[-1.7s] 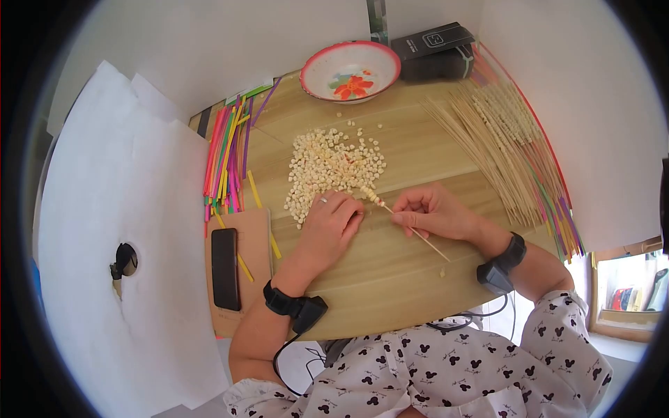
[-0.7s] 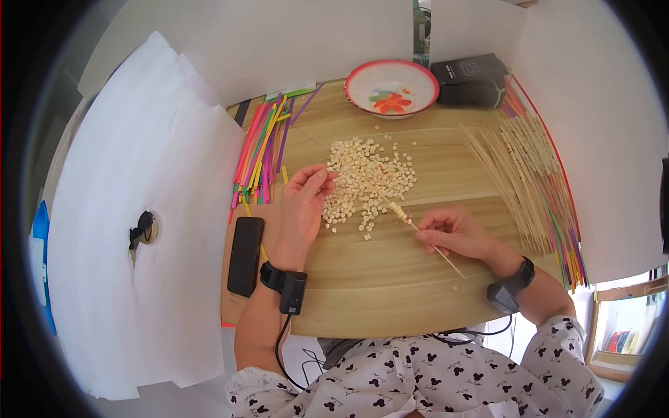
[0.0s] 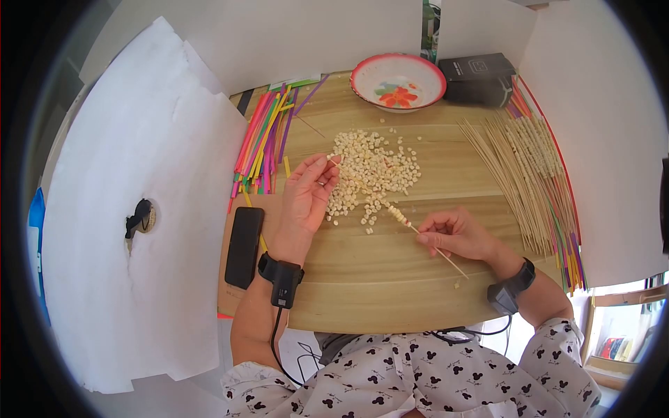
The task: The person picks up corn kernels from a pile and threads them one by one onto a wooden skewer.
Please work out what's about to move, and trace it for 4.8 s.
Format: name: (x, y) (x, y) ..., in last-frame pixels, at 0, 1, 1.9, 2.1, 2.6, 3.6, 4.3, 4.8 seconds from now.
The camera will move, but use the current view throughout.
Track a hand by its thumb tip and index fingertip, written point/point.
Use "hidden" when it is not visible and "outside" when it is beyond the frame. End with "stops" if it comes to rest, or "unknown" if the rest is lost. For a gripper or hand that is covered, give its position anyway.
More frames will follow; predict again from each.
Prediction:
wooden skewer with corn kernels: (400, 216) (401, 216) (400, 215) (400, 215) (401, 214) (400, 218) (408, 199) (407, 201)
pale corn kernel: (329, 158) (334, 159) (333, 160) (334, 161) (353, 171) (389, 208) hidden hidden
left hand: (319, 161)/(323, 156) (324, 164)/(326, 157) (323, 164)/(328, 159) (325, 164)/(328, 160) (342, 174)/(345, 171) (381, 209)/(385, 201) (362, 189)/(362, 186) (359, 220)/(356, 215)
right hand: (422, 239)/(420, 241) (422, 238)/(422, 241) (423, 237)/(422, 242) (422, 238)/(422, 242) (423, 237)/(421, 241) (422, 239)/(422, 244) (425, 224)/(424, 230) (425, 225)/(424, 229)

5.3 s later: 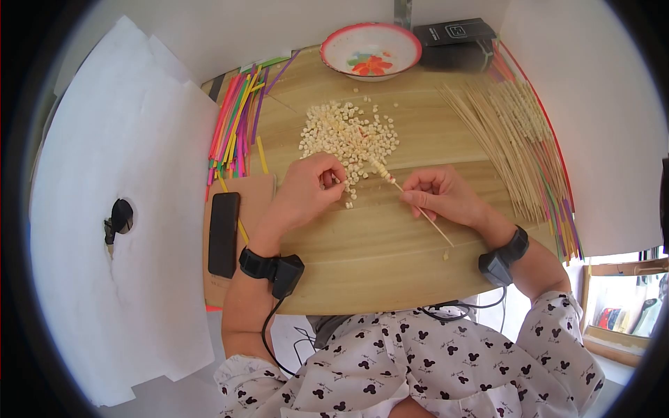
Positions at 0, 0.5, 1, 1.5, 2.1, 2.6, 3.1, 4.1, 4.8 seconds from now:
wooden skewer with corn kernels: (382, 169) (380, 181) (378, 187) (378, 187) (378, 187) (377, 187) (378, 186) (382, 178) hidden
pale corn kernel: (346, 183) (310, 137) (303, 136) (306, 137) (305, 138) (305, 137) (309, 137) (366, 167) (362, 162)
left hand: (341, 190)/(339, 184) (307, 145)/(303, 135) (299, 142)/(297, 133) (307, 143)/(301, 136) (307, 144)/(300, 137) (307, 143)/(302, 133) (308, 144)/(303, 134) (359, 174)/(362, 164) (349, 165)/(352, 155)
right hand: (407, 196)/(405, 201) (406, 204)/(406, 208) (405, 209)/(405, 214) unknown

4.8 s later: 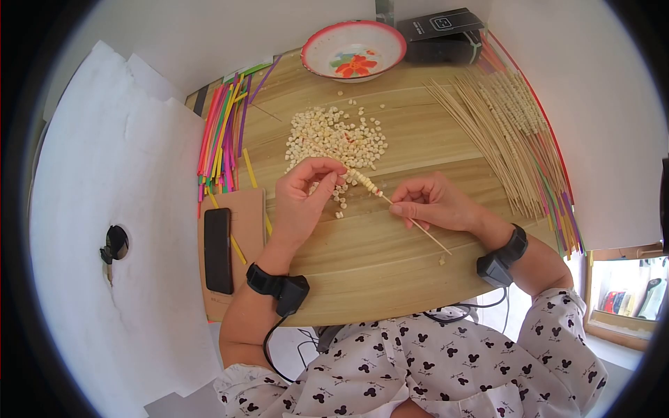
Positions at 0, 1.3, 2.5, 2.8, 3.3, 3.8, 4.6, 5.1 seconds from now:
pale corn kernel: hidden (345, 203) (291, 149) (288, 148) (290, 148) (292, 150) (323, 162) (345, 173)
left hand: (335, 176)/(338, 165) (340, 206)/(343, 197) (291, 154)/(288, 146) (288, 154)/(285, 146) (290, 156)/(287, 148) (290, 158)/(288, 149) (318, 171)/(318, 160) (335, 180)/(337, 169)

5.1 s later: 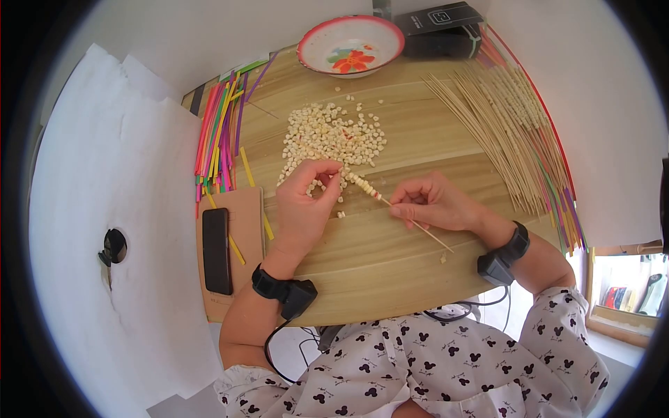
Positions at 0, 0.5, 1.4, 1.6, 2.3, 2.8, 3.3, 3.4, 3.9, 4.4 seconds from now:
pale corn kernel: (341, 214) (341, 214) (341, 214) (342, 212) (323, 171) (299, 151) (283, 145) stops
left hand: (333, 178)/(335, 167) (342, 182)/(346, 172) (340, 208)/(338, 204) (344, 218)/(340, 212) (321, 176)/(315, 174) (294, 152)/(295, 153) (273, 147)/(277, 144) stops

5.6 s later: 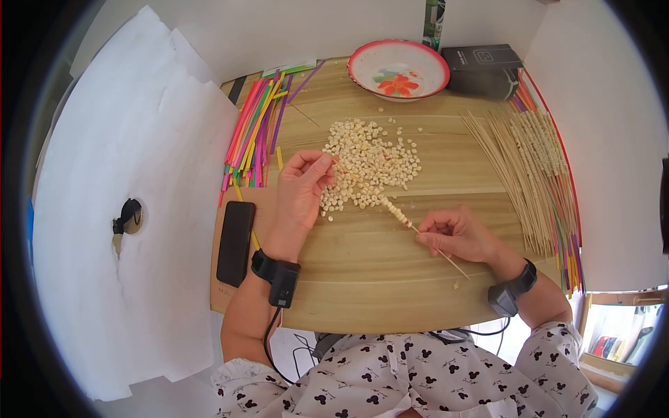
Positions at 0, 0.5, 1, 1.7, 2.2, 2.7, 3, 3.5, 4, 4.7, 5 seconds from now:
wooden skewer with corn kernels: (398, 214) (399, 212) (399, 213) (399, 211) (401, 210) (401, 210) (404, 203) (403, 209) (403, 206) (408, 194) (407, 196)
pale corn kernel: (333, 157) (325, 152) (328, 153) (343, 162) (376, 187) (383, 192) (383, 185) (383, 190) (383, 188) hidden hidden
left hand: (324, 158)/(325, 156) (317, 155)/(322, 151) (317, 154)/(326, 153) (332, 162)/(340, 158) (366, 184)/(369, 184) (375, 189)/(381, 188) (370, 185)/(378, 182) (371, 190)/(376, 191) (375, 189)/(379, 188) (359, 183)/(359, 178) (355, 202)/(355, 196)
right hand: (421, 238)/(422, 241) (423, 237)/(422, 239) (423, 238)/(423, 239) (423, 236)/(422, 239) (425, 235)/(423, 238) (425, 236)/(423, 237) (427, 231)/(424, 234) (425, 235)/(423, 239) (425, 232)/(423, 236) (427, 222)/(426, 226) (427, 222)/(426, 227)

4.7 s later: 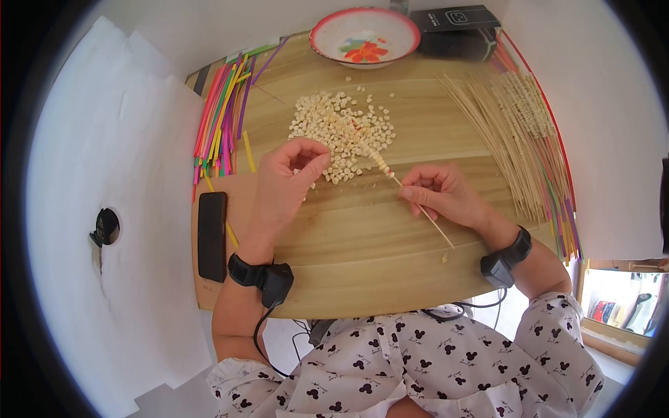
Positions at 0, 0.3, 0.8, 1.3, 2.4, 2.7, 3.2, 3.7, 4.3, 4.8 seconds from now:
wooden skewer with corn kernels: (380, 163) (380, 165) (379, 167) (379, 167) (373, 181) (372, 184) stops
pale corn kernel: hidden hidden (353, 178) (355, 179) (289, 132) (290, 133) (291, 134) (293, 134) (298, 136) (303, 140)
left hand: (325, 156)/(325, 152) (325, 178)/(324, 172) (347, 185)/(345, 176) (350, 181)/(347, 175) (288, 138)/(287, 125) (289, 138)/(289, 127) (290, 138)/(290, 127) (292, 140)/(292, 130) (294, 146)/(294, 132) (298, 147)/(300, 135)

